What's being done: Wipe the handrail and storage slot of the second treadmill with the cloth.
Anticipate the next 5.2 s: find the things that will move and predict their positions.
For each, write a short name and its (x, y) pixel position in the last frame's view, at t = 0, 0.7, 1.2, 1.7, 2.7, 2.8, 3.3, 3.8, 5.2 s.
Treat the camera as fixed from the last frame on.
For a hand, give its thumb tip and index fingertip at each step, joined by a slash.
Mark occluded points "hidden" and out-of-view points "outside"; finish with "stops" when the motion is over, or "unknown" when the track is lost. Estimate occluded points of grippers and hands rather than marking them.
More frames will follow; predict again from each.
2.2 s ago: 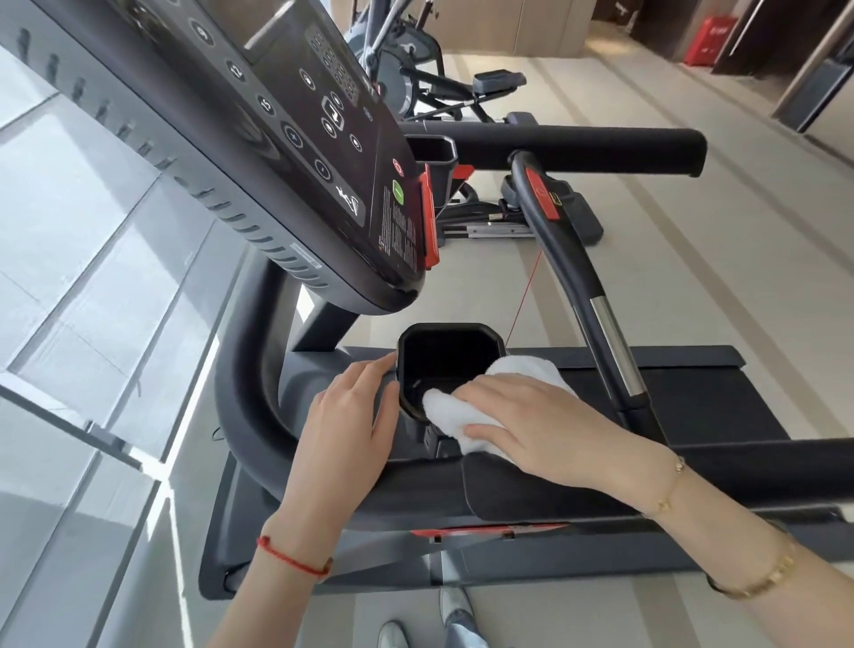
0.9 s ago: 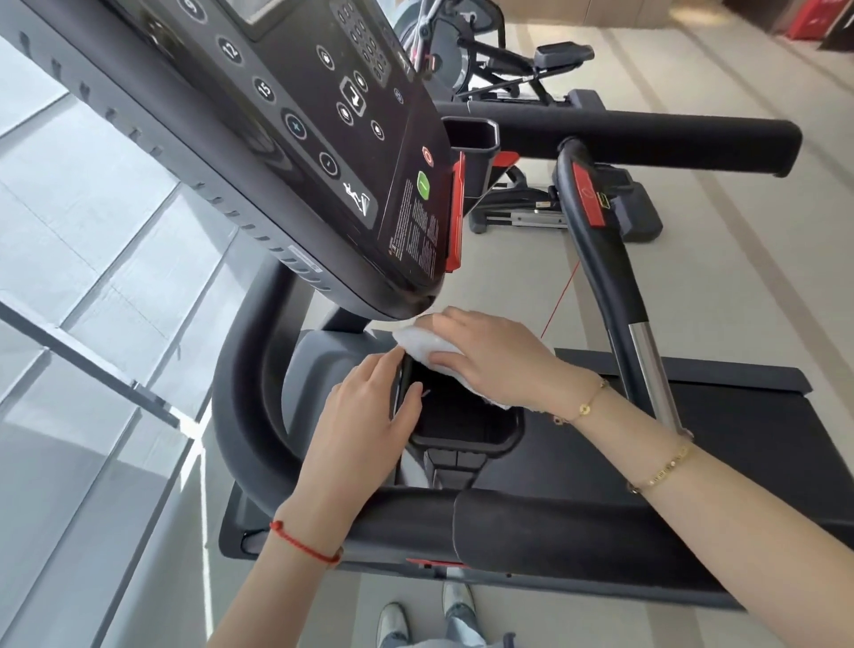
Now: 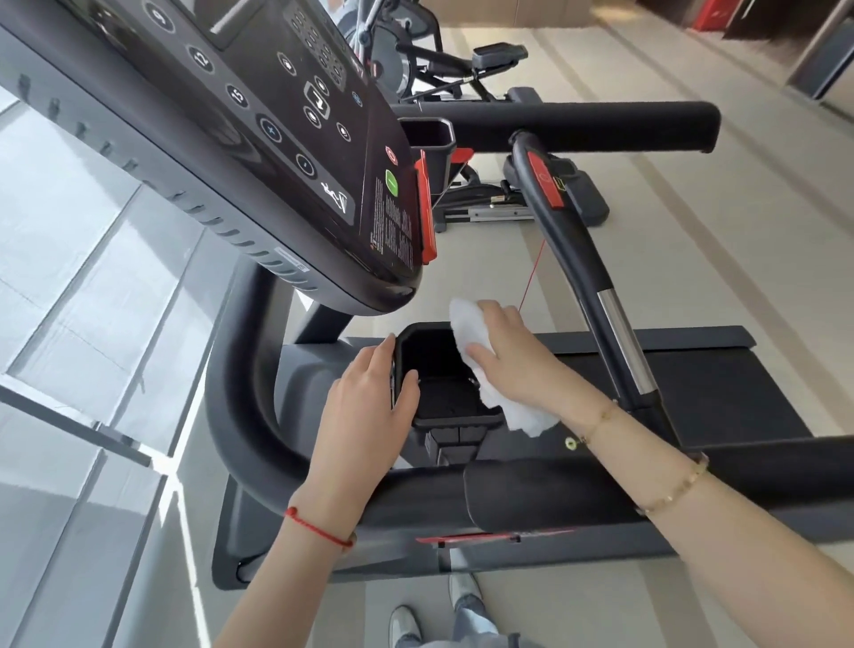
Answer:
white cleaning cloth: (488, 369) (435, 342) (429, 341) (491, 383) (492, 375) (501, 382) (467, 411) (469, 412) (467, 361)
left hand: (412, 370)/(391, 329) (411, 370)/(393, 334) (409, 371)/(393, 340) (410, 371)/(390, 330) (410, 372)/(391, 334) (408, 374)/(390, 333) (376, 412)/(382, 379) (387, 412)/(387, 378) (407, 378)/(390, 338)
right hand: (470, 340)/(475, 304) (426, 334)/(402, 308) (422, 335)/(398, 311) (474, 356)/(483, 308) (478, 354)/(478, 309) (495, 360)/(494, 315) (421, 425)/(430, 416) (432, 426)/(447, 423) (466, 345)/(458, 298)

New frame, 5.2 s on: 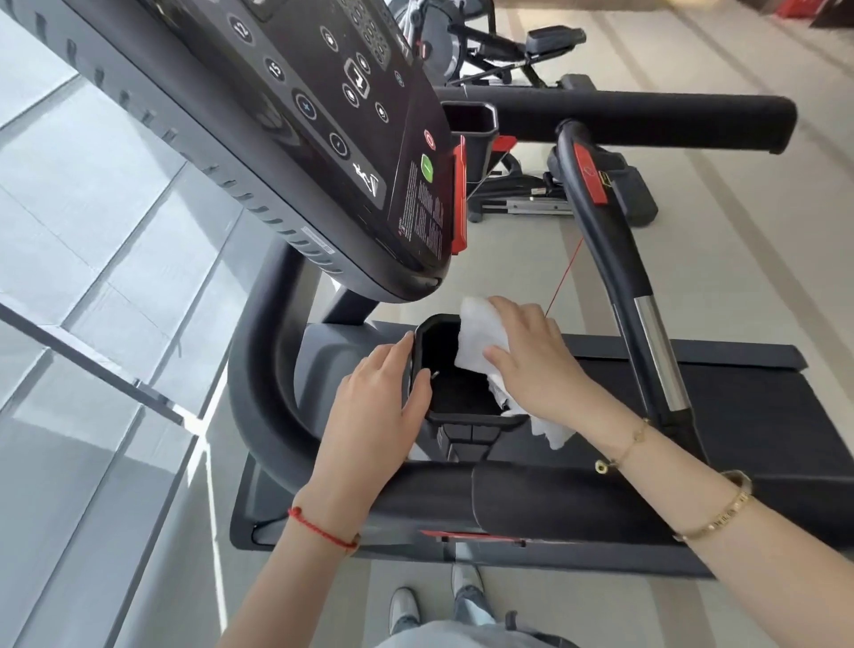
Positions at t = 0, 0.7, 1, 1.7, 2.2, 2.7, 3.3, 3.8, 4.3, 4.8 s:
white cleaning cloth: (488, 358) (513, 381) (446, 342) (527, 384) (514, 407) (498, 357) (444, 325) (439, 327) (515, 381) (511, 377)
left hand: (425, 369)/(412, 328) (427, 368)/(413, 328) (426, 370)/(413, 334) (416, 376)/(414, 340) (408, 385)/(416, 352) (425, 377)/(414, 336) (431, 363)/(415, 324) stops
right hand: (489, 341)/(485, 293) (499, 356)/(510, 306) (435, 328)/(414, 300) (525, 362)/(499, 324) (482, 429)/(472, 405) (502, 350)/(480, 320) (452, 326)/(435, 297) (442, 322)/(423, 297) (502, 356)/(517, 309) (509, 366)/(502, 318)

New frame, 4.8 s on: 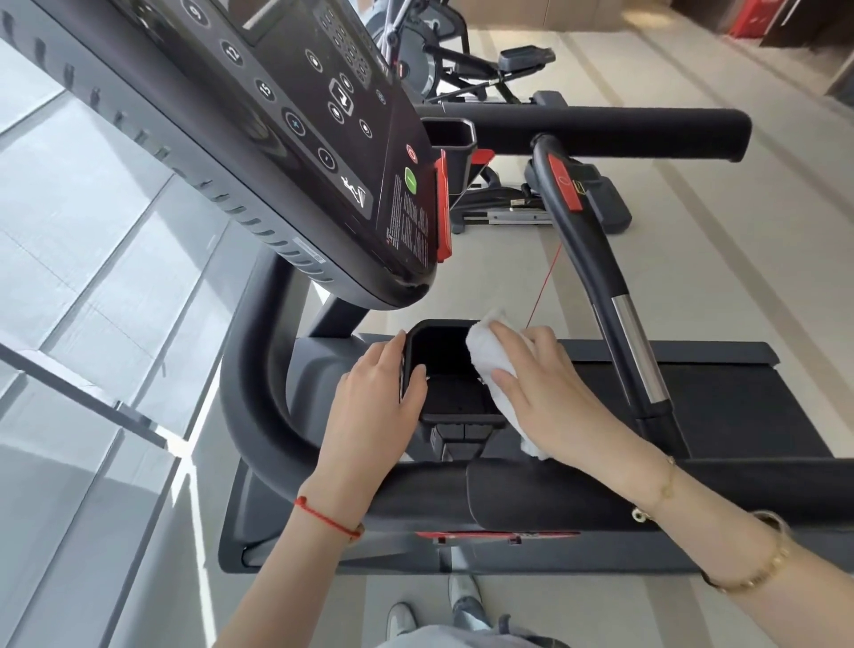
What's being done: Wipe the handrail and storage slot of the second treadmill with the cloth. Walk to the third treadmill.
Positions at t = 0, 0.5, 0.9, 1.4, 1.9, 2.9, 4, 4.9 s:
white cleaning cloth: (499, 377) (483, 400) (491, 392) (462, 329) (437, 331) (511, 451) outside outside
left hand: (417, 365)/(400, 330) (392, 380)/(397, 355) (405, 385)/(402, 355) (422, 372)/(407, 336) (422, 373)/(403, 330) (436, 433)/(440, 382) outside outside
right hand: (496, 366)/(488, 321) (440, 421)/(416, 389) (453, 422)/(423, 390) (448, 337)/(422, 300) (440, 329)/(417, 303) (496, 453)/(494, 393) outside unknown

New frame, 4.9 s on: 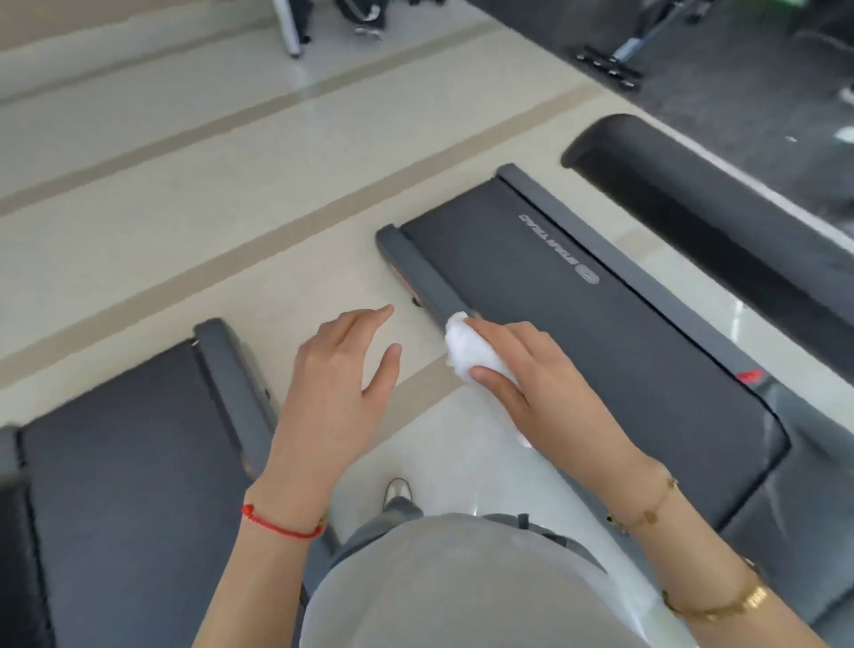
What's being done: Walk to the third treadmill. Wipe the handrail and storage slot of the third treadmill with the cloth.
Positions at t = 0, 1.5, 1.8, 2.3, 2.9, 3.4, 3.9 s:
white cleaning cloth: (478, 361) outside outside outside outside outside outside
left hand: (390, 351)/(389, 313) (796, 239)/(812, 224) (783, 235)/(797, 229) outside outside outside (782, 217)/(794, 207)
right hand: (478, 365)/(469, 321) outside outside outside outside outside outside

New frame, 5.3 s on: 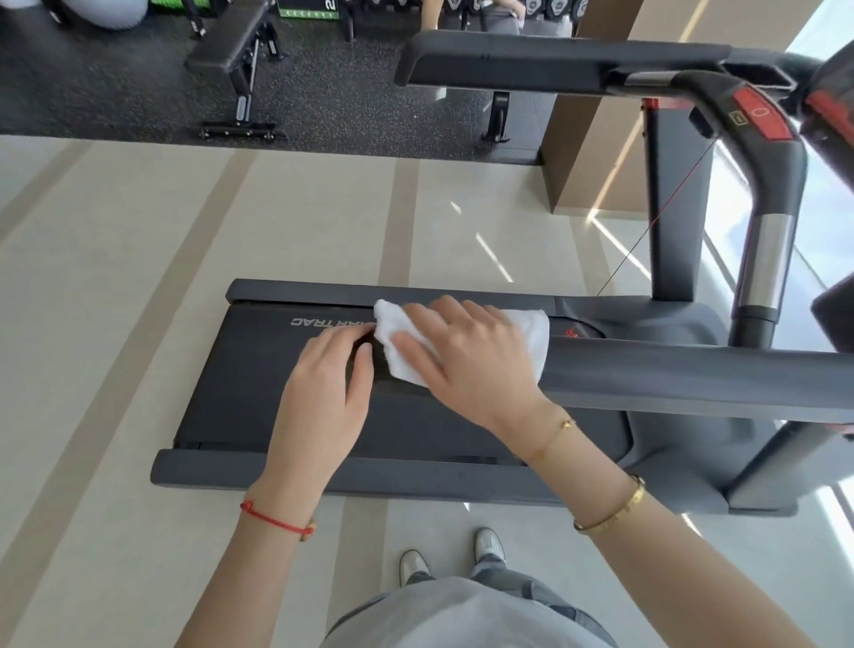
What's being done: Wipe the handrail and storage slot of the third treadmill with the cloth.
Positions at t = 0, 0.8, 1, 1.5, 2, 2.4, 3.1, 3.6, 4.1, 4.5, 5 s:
white cleaning cloth: (447, 343) (552, 343) (464, 342) (454, 344) (510, 348) (682, 366) outside outside outside outside outside
left hand: (362, 349)/(371, 332) (370, 347)/(371, 327) (369, 351)/(372, 329) (369, 351)/(373, 331) (410, 353)/(413, 326) (566, 354)/(562, 340) outside outside outside outside outside
right hand: (406, 329)/(422, 323) (522, 313)/(540, 341) (426, 323)/(442, 331) (414, 331)/(427, 324) (471, 334)/(482, 329) (642, 349)/(644, 332) outside outside outside outside outside

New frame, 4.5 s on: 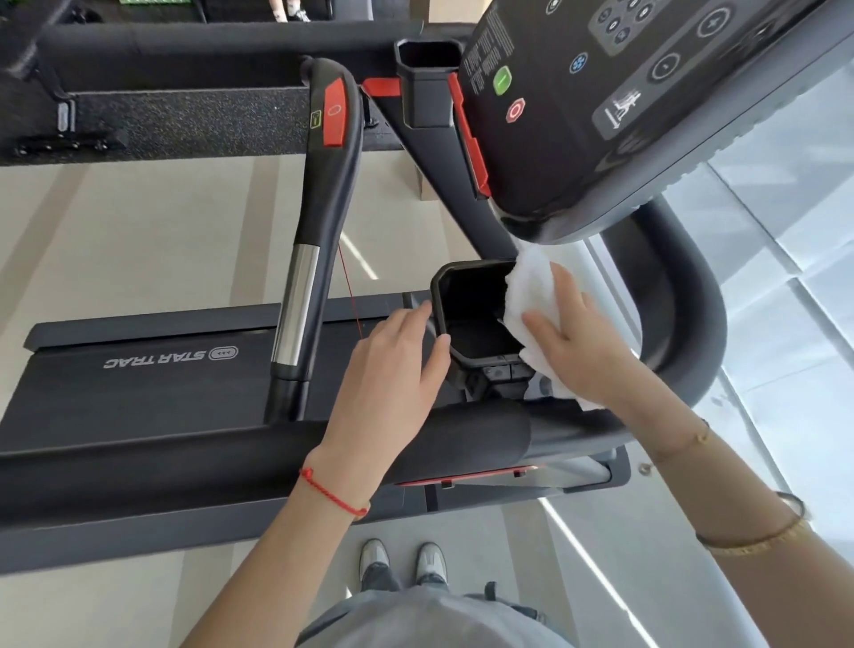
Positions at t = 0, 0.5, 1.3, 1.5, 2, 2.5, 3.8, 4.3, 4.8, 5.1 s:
white cleaning cloth: (536, 318) (523, 309) (476, 286) (459, 292) (515, 297) (555, 347) (471, 290) (458, 292) (454, 292) (503, 293)
left hand: (444, 333)/(432, 295) (445, 335)/(437, 296) (445, 333)/(433, 294) (445, 334)/(433, 298) (445, 334)/(439, 297) (443, 335)/(443, 302) (462, 331)/(436, 282) stops
right hand: (527, 312)/(544, 263) (521, 307)/(529, 260) (481, 283)/(458, 244) (467, 285)/(440, 249) (515, 295)/(512, 244) (572, 347)/(544, 302) (478, 287)/(458, 242) (461, 280)/(432, 250) (456, 281)/(420, 252) (514, 301)/(508, 239)

